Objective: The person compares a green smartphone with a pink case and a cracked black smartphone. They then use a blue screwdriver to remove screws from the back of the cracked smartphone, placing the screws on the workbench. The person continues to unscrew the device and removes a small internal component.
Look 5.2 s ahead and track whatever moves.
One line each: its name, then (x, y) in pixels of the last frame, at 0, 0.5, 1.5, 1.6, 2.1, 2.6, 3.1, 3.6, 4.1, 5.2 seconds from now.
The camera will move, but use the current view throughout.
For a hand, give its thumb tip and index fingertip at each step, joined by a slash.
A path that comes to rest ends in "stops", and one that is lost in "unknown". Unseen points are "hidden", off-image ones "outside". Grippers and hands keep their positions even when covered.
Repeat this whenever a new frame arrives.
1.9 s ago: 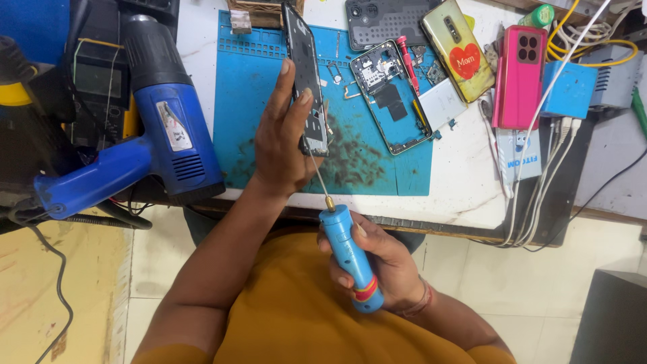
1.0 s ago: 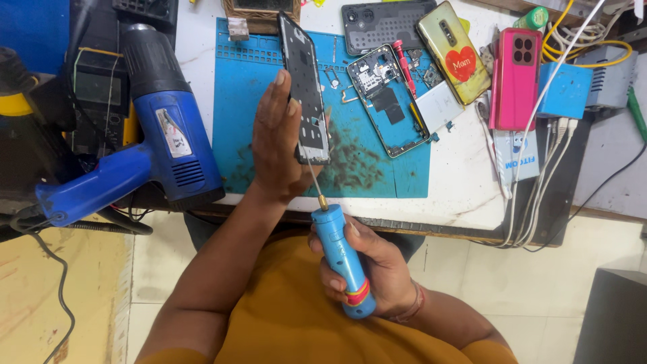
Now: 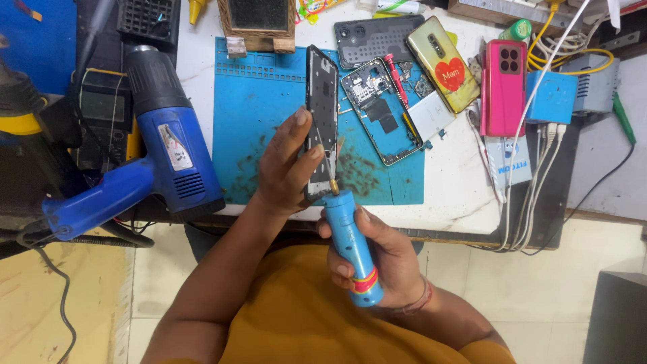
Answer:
black and silver phone chassis plate: (322, 119) (337, 134) (293, 102) (293, 101) (292, 102) (301, 107) (315, 113) (314, 109) (315, 112) (314, 115)
blue electric screwdriver tool: (352, 246) (369, 221) (375, 214) (375, 216) (368, 219) (379, 214) (396, 213) (386, 215) (399, 198) (391, 208)
left hand: (338, 153)/(320, 148) (339, 175)/(330, 165) (259, 95)/(310, 79) (259, 94)/(308, 79) (256, 93)/(307, 80) (267, 89)/(321, 89) (287, 92)/(334, 96) (286, 92)/(333, 93) (294, 93)/(335, 97) (292, 98)/(331, 99)
right hand: (366, 214)/(333, 215) (387, 185)/(349, 193) (360, 219)/(379, 201) (360, 221)/(379, 203) (353, 224)/(372, 207) (369, 221)/(386, 202) (388, 219)/(401, 197) (385, 223)/(394, 201) (388, 203)/(403, 182) (384, 215)/(394, 193)

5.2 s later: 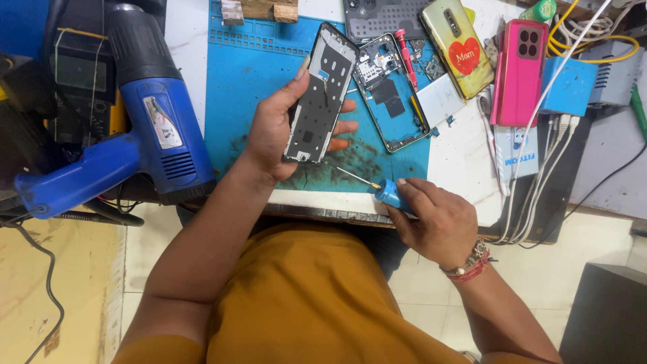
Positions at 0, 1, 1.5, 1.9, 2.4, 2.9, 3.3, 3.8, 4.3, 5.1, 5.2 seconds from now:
black and silver phone chassis plate: (320, 94) (332, 102) (332, 106) (325, 96) (300, 83) (282, 77) (285, 77) (298, 84) (309, 95) (328, 99) (326, 104)
blue electric screwdriver tool: (396, 198) (387, 203) (378, 201) (370, 200) (355, 206) (339, 215) (333, 216) (336, 213) (339, 205) (348, 190) (357, 186)
left hand: (298, 74)/(339, 78) (305, 73)/(356, 79) (305, 79)/(357, 83) (293, 73)/(347, 73) (216, 87)/(320, 62) (197, 106)/(302, 54) (207, 110)/(303, 59) (242, 95)/(322, 71) (270, 105)/(330, 72) (295, 124)/(348, 95) (292, 124)/(348, 95)
right hand: (388, 205)/(400, 183) (375, 214)/(391, 190) (369, 212)/(383, 187) (356, 210)/(373, 184) (341, 216)/(359, 192) (327, 226)/(334, 205) (324, 223)/(328, 205) (326, 214)/(328, 195) (329, 205)/(332, 184) (340, 188)/(344, 169) (350, 181)/(355, 163)

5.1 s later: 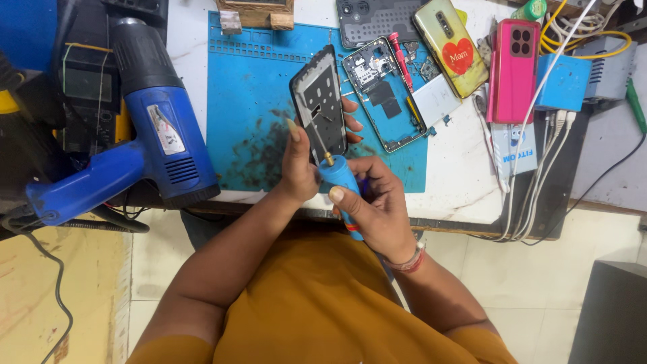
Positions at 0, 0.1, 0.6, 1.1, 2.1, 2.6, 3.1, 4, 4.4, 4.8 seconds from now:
black and silver phone chassis plate: (320, 105) (319, 110) (323, 116) (333, 125) (327, 118) (329, 126) (329, 127) (326, 123) (461, 109) (423, 130)
blue electric screwdriver tool: (343, 192) (351, 188) (478, 134) (485, 142) stops
left hand: (289, 130)/(341, 101) (287, 130)/(341, 101) (289, 114)/(347, 90) (304, 123)/(335, 107) (291, 107)/(339, 97) (298, 115)/(340, 106) (294, 119)/(350, 108) (320, 131)/(302, 83) (378, 232)/(392, 167) (357, 141)/(327, 65)
right hand: (336, 190)/(340, 172) (345, 184)/(350, 166) (460, 123)/(489, 115) (320, 89)/(330, 79) (352, 118)/(359, 112) (325, 81)/(342, 61) (386, 64)/(398, 65) (361, 160)/(376, 131) (466, 146)/(476, 139) (444, 163)/(453, 152)

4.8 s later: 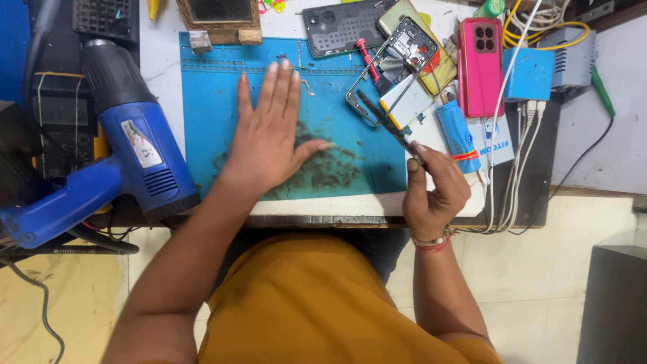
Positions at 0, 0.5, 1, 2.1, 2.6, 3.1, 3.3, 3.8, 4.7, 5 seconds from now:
black and silver phone chassis plate: (390, 127) (334, 149) (324, 149) (324, 149) (324, 149) (324, 149) (324, 149) (320, 153) stops
thin pink-handled blade tool: hidden hidden hidden hidden (473, 41) (325, 175) (336, 149) (344, 149) (358, 149) (357, 152)
phone in pink case: (482, 68) (482, 68) (482, 68) (488, 42) (471, 66) stops
left hand: (329, 144)/(293, 73) (326, 191)/(267, 91) (314, 165)/(315, 122) (331, 187)/(311, 116) (294, 166)/(264, 118) (303, 179)/(308, 173) (256, 151)/(258, 152) (293, 183)/(267, 137) stops
right hand: (412, 158)/(419, 146) (361, 170)/(358, 157) (287, 210)/(289, 159) (471, 71)/(478, 56) (461, 61)/(473, 53) (321, 181)/(319, 170) (336, 154)/(333, 141) (279, 134)/(277, 127) (281, 147)/(276, 140) (279, 145)/(276, 137)

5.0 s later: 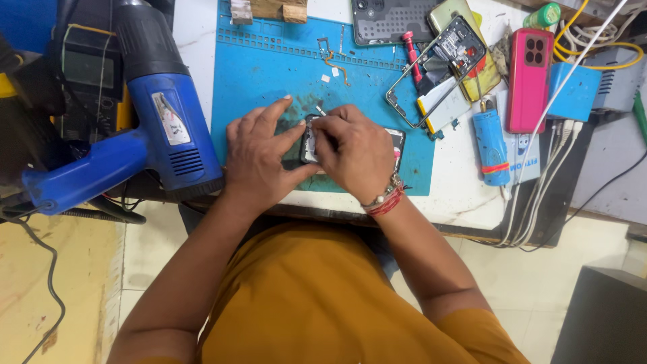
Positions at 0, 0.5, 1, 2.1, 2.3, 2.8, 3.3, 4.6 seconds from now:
thin pink-handled blade tool: (397, 153) (396, 148) (404, 141) (395, 160) (393, 152) (447, 172) hidden hidden
left hand: (319, 171)/(303, 124) (312, 168)/(304, 125) (318, 171)/(304, 125) (308, 169)/(304, 137) (311, 170)/(304, 138) (314, 166)/(307, 139) (347, 203)/(332, 141) (355, 205)/(334, 137)
right hand: (317, 133)/(314, 125) (314, 147)/(313, 144) (328, 130)/(327, 123) (315, 160)/(311, 145) (317, 164)/(307, 156) (347, 176)/(365, 133) (352, 158)/(384, 145) (371, 103)/(371, 100)

